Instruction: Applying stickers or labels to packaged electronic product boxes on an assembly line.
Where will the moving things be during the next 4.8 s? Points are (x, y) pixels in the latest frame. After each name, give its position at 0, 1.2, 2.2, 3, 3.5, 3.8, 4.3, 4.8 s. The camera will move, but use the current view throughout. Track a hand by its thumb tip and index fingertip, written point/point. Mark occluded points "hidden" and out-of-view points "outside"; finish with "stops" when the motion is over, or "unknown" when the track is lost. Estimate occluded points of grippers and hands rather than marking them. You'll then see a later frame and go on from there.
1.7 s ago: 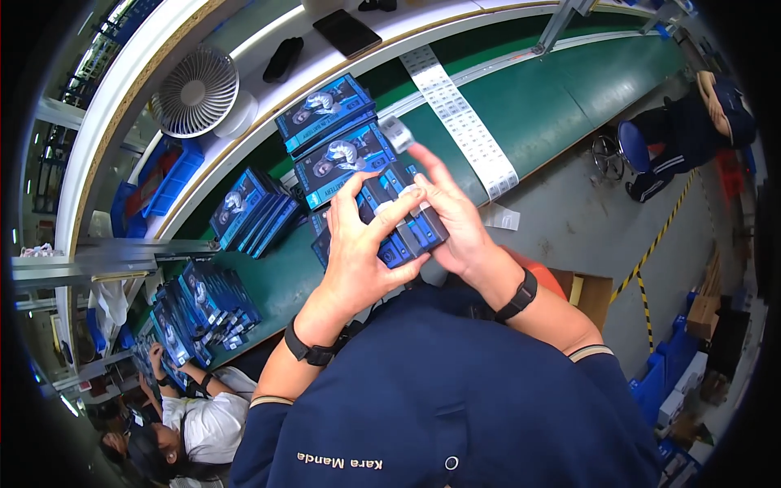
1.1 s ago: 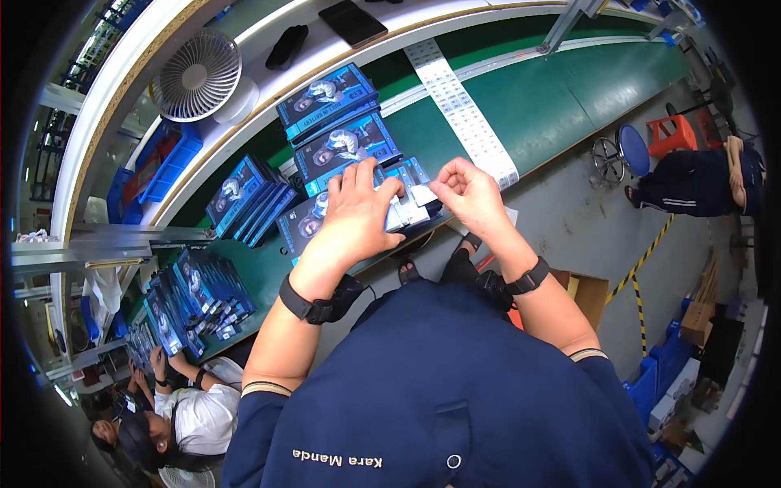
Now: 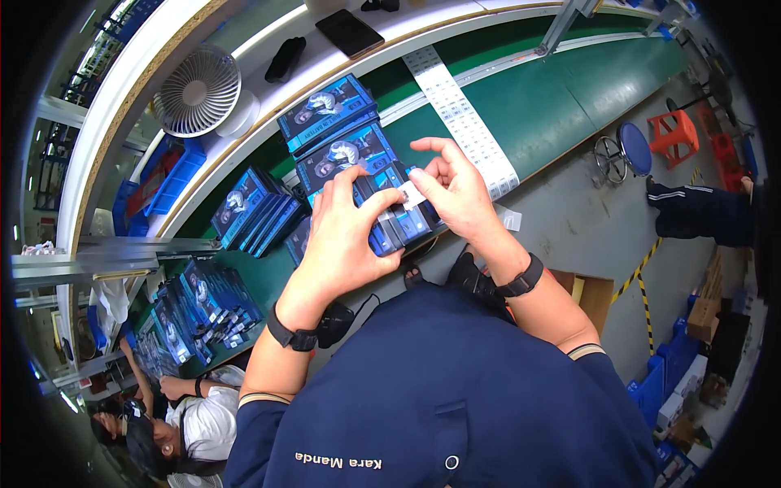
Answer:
long white label strip: (461, 122) (461, 122) (461, 122) (461, 122) (450, 132) (439, 141) (488, 114) (492, 91)
bunch of blue battery boxes: (381, 213) (198, 293) (188, 282) (196, 287) (197, 294) stops
left hand: (389, 252)/(399, 197) (229, 321)/(251, 302) (232, 299)/(234, 269) (216, 310)/(211, 296) (269, 249)/(273, 215) (367, 222)/(382, 186) (473, 191)/(472, 118) (474, 131)/(460, 70)
right hand: (410, 173)/(414, 151) (492, 194)/(483, 183) (521, 223)/(516, 218) (504, 209)/(518, 194) (482, 218)/(489, 205) (466, 226)/(468, 222) (510, 133)/(501, 138) (508, 148)/(503, 103)

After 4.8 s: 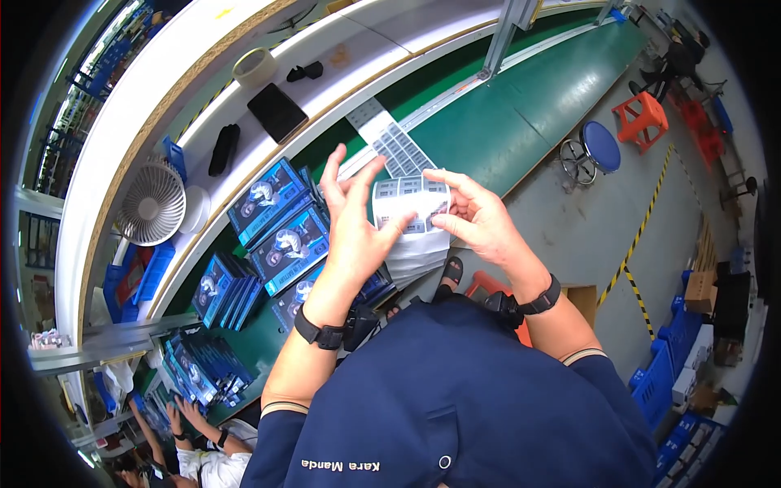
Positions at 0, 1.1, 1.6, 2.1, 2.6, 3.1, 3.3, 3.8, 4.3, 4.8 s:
long white label strip: (405, 171) (389, 178) (388, 188) (382, 195) (367, 216) (357, 196) stops
bunch of blue battery boxes: (305, 299) (305, 299) (305, 299) (305, 299) (305, 299) (317, 303) (319, 299) (321, 299) (327, 301) (331, 300)
small barcode sticker: hidden hidden hidden hidden (387, 241) (373, 257) (359, 273) (356, 270) (360, 274) (349, 279)
small barcode sticker: hidden hidden hidden hidden (378, 192) (363, 213) (345, 230) (343, 231) (360, 217) (309, 242)
small barcode sticker: hidden hidden (420, 206) (400, 201) (372, 178) (358, 198) (350, 204) (335, 218) (365, 202) (328, 197)
left hand: (399, 209)/(373, 152) (418, 210)/(417, 209) (424, 222)/(425, 224) (436, 241)/(428, 249) (414, 296)/(413, 264) (341, 286)/(338, 272) (343, 300)/(331, 275) (352, 305)/(340, 272) (357, 321)/(355, 288) (376, 327)/(350, 294)
right hand: (434, 221)/(426, 172) (466, 221)/(464, 215) (442, 228)/(426, 206) (432, 232)/(400, 190) (392, 231)/(390, 182) (378, 248)/(377, 201) (365, 262)/(353, 222) (360, 259)/(346, 222) (367, 253)/(371, 206) (340, 267)/(346, 202)

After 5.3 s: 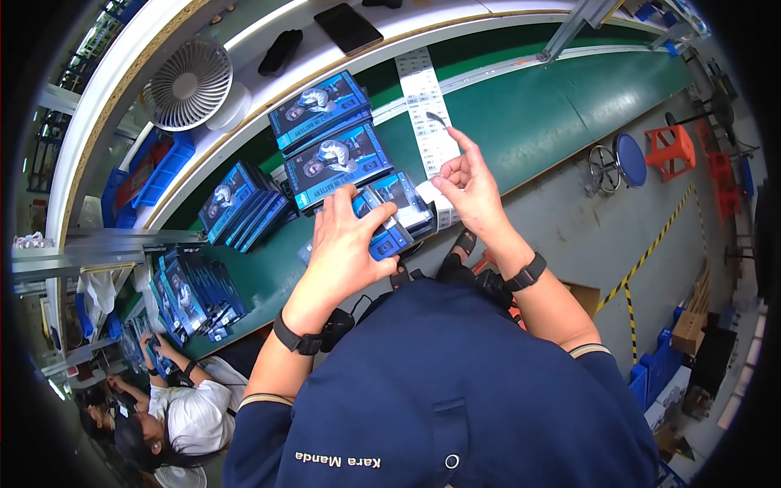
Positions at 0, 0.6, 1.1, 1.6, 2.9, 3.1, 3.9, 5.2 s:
bunch of blue battery boxes: (366, 232) (361, 225) (364, 220) (391, 215) (360, 232) (363, 241) (388, 214) (161, 300)
small barcode sticker: (436, 118) (423, 143) (430, 148) (410, 135) (420, 192) (428, 208) (418, 191) hidden
left hand: (386, 258)/(390, 207) (401, 247)/(404, 197) (399, 239)/(409, 198) (415, 243)/(412, 202) (401, 250)/(411, 199) (406, 258)/(418, 213) (406, 241)/(406, 189) (161, 320)/(144, 289)
right hand: (435, 182)/(449, 130) (422, 188)/(429, 147) (431, 184)/(444, 154) (427, 177)/(422, 144) (427, 184)/(435, 184) (437, 188)/(445, 186) (422, 175)/(419, 155) (466, 237)/(458, 227)

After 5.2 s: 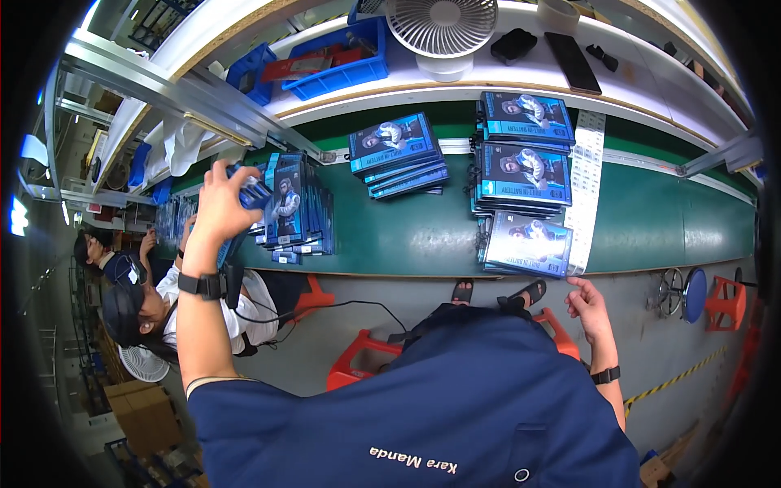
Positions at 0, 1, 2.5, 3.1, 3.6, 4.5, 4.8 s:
long white label strip: (586, 189) (586, 189) (586, 189) (586, 189) (586, 189) (576, 197) (587, 216)
bunch of blue battery boxes: (248, 193) (280, 199) hidden hidden hidden hidden hidden
red plastic stool: (558, 335) (558, 335) (513, 337) (529, 345) (507, 335) (518, 315) (523, 304)
left hand: (249, 213)/(248, 173) (366, 261)/(370, 258) (525, 350)/(525, 349) (563, 354)/(563, 349) (516, 321)/(514, 312) (472, 298)/(476, 283) (495, 300)/(504, 284)
right hand: (571, 291)/(568, 280) (559, 335)/(557, 327) (586, 301)/(581, 286) (583, 290)/(578, 282) (577, 313)/(571, 305) (546, 296)/(545, 286) (560, 288)/(556, 282)

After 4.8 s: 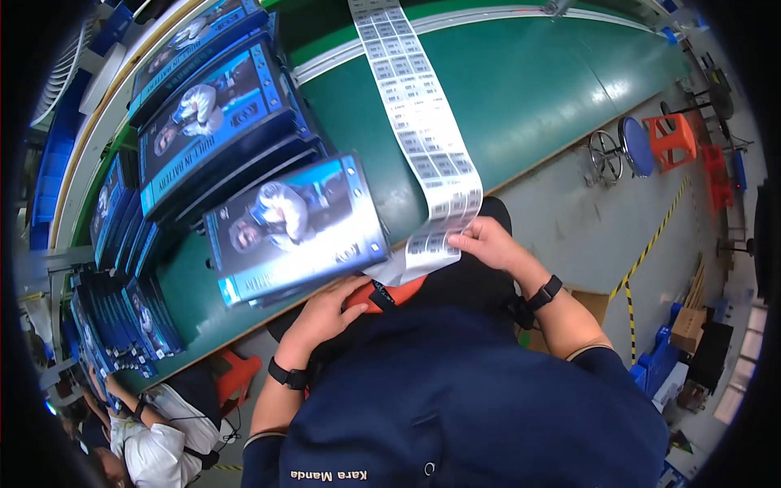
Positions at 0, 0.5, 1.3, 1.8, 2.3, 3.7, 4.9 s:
long white label strip: (421, 122) (461, 130) (446, 91) (428, 96) (425, 105) (406, 104) (383, 90)
small barcode sticker: hidden hidden hidden hidden hidden (482, 200) (618, 219)
left hand: (365, 307)/(367, 279) (456, 274)/(489, 225) (468, 207)/(461, 202) (459, 198)/(453, 203) (461, 197)/(451, 210) (476, 234)/(465, 227) (299, 377)/(300, 371)
right hand: (449, 241)/(440, 235) (492, 248)/(508, 171) (491, 200)/(490, 191) (495, 202)/(488, 188) (503, 211)/(495, 200) (488, 171)/(466, 114) (625, 225)/(636, 216)

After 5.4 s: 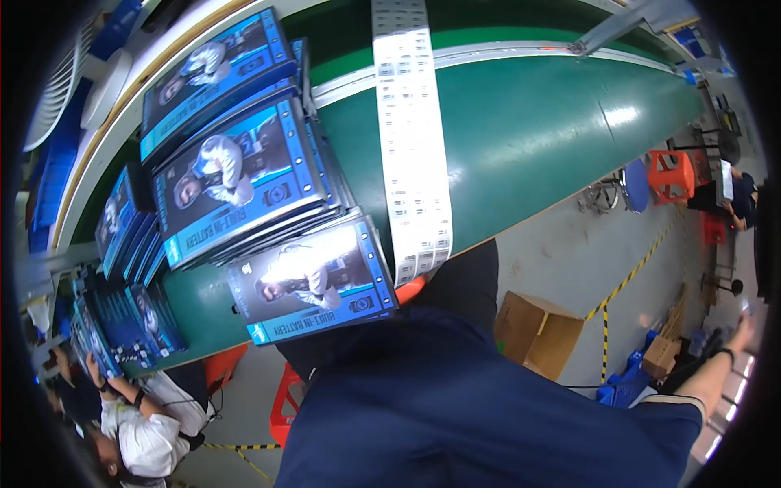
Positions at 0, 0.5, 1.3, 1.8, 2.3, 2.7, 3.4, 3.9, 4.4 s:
red plastic stool: (409, 290) (383, 298) stops
small barcode sticker: hidden hidden hidden hidden hidden (425, 225) (353, 242) (350, 241) (352, 253)
small barcode sticker: hidden hidden hidden hidden hidden (423, 173) (344, 185) (340, 190) (349, 194)
small barcode sticker: hidden hidden hidden hidden hidden (425, 151) (331, 175) (325, 177) (354, 153)
left hand: (248, 426)/(250, 424) (224, 397)/(216, 356) (334, 462)/(322, 444) (197, 469)/(189, 447) unknown
right hand: (733, 213)/(723, 222) (642, 48)/(649, 27) (681, 148)/(688, 133) unknown

